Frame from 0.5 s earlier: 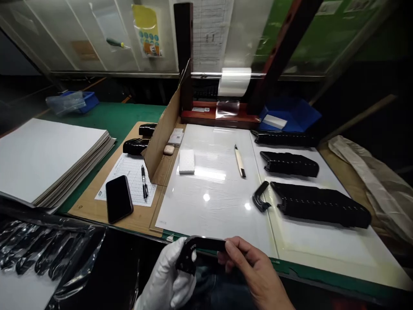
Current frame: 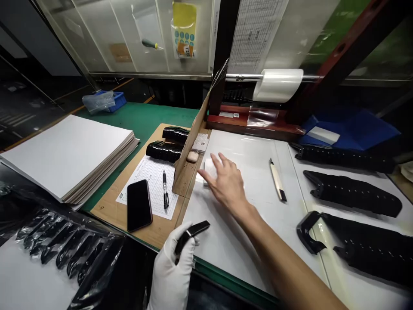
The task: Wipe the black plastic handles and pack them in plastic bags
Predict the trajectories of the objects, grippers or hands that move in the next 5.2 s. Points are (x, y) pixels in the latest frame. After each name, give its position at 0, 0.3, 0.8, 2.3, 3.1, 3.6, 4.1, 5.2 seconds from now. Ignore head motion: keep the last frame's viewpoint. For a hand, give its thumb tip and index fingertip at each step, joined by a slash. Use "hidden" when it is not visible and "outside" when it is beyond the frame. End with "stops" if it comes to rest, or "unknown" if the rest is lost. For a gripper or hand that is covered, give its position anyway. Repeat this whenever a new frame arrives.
black plastic handle: (192, 232) (211, 254) (230, 268) (204, 303) (213, 286) (206, 285) (210, 282) outside
white sponge block: (208, 171) (262, 238) (266, 262) (223, 283) (239, 254) (223, 255) (232, 258) (238, 302)
left hand: (193, 240)/(191, 227) (218, 251)/(218, 234) (238, 264)/(239, 244) (217, 295)/(213, 266) (215, 294)/(214, 266) (191, 256)/(207, 249) (196, 255)/(208, 246) (230, 280)/(230, 267)
right hand: (202, 175)/(209, 163) (262, 222)/(245, 209) (269, 265)/(269, 240) outside/(207, 276) (235, 280)/(223, 262) (232, 280)/(211, 262) (241, 283)/(222, 259) outside/(245, 293)

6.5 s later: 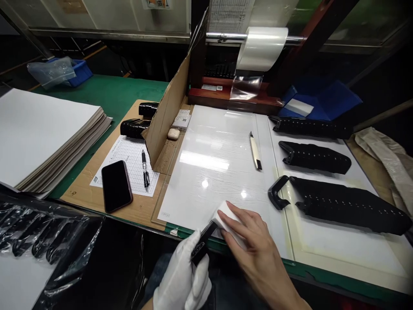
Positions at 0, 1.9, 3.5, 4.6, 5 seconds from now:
black plastic handle: (203, 242) (185, 262) outside (266, 224) (231, 213)
white sponge block: (226, 217) (192, 231) (189, 155) stops
left hand: (202, 235)/(213, 248) (201, 241)/(200, 228) unknown
right hand: (227, 239)/(213, 221) (201, 244)/(184, 228) unknown

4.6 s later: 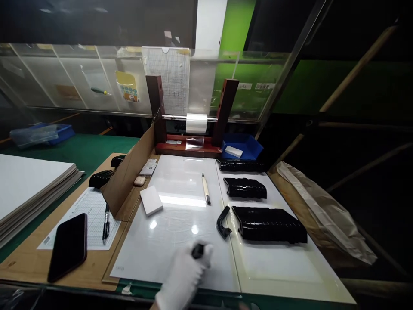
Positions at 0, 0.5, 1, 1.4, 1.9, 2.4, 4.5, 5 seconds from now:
black plastic handle: (198, 251) (176, 250) (153, 249) (181, 218) (183, 214) stops
black plastic handle: (222, 223) (222, 223) (222, 223) (222, 223) (222, 223) (222, 223) (108, 283) (143, 278)
white sponge block: (152, 201) (152, 201) (152, 201) (152, 201) (152, 201) (152, 201) (152, 201) (155, 236)
clear plastic bag film: (195, 143) (195, 143) (193, 158) (180, 199) (182, 219) (188, 205) (185, 200) (185, 200)
right hand: (222, 275)/(224, 248) (196, 195)/(201, 184) (181, 180)/(183, 181) (171, 262)/(167, 267) (175, 241)/(176, 231) (193, 199)/(193, 193) (132, 212)/(138, 210) unknown

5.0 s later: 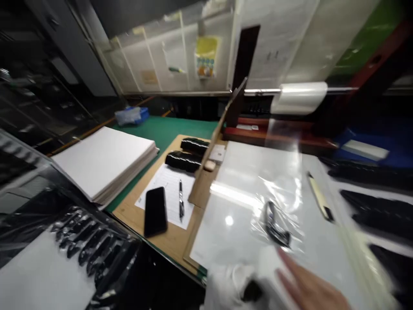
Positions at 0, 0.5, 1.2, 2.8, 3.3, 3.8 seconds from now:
black plastic handle: (223, 281) (268, 300) outside outside (248, 299) outside
white sponge block: (233, 234) outside outside (252, 297) outside outside

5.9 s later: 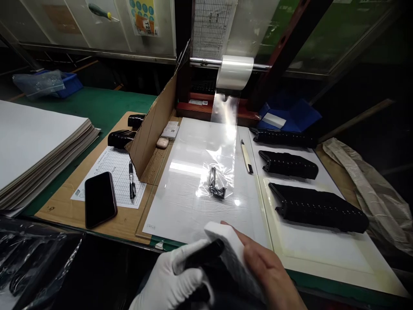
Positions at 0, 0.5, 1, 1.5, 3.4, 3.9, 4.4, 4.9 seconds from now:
black plastic handle: (203, 255) (180, 260) (172, 271) (176, 265) hidden hidden (263, 240) (221, 166)
white sponge block: (231, 250) (204, 237) (188, 245) (192, 229) hidden (174, 174) stops
left hand: (206, 265)/(215, 256) (198, 250)/(206, 244) (189, 247)/(194, 246) (187, 250)/(193, 234) unknown
right hand: (235, 252)/(216, 231) (201, 266)/(185, 251) (194, 259)/(178, 243) (198, 252)/(187, 229) (358, 290)/(346, 280) unknown

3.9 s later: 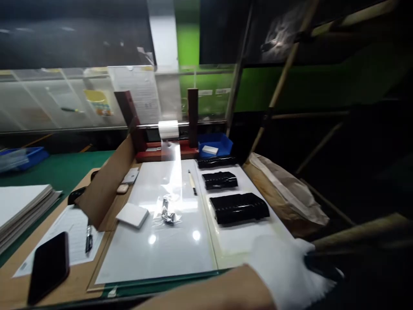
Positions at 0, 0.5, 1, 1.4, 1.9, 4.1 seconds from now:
black plastic handle: (167, 212) (167, 212) (167, 212) (167, 214) (159, 244) (156, 242)
black plastic handle: hidden (174, 240) (169, 196) (166, 195) (161, 219) (161, 219)
clear plastic bag film: (169, 199) (169, 199) (169, 203) (169, 201) (162, 228) (158, 232)
cream utility knife: (192, 183) (192, 183) (192, 183) (192, 183) (192, 183) (178, 184)

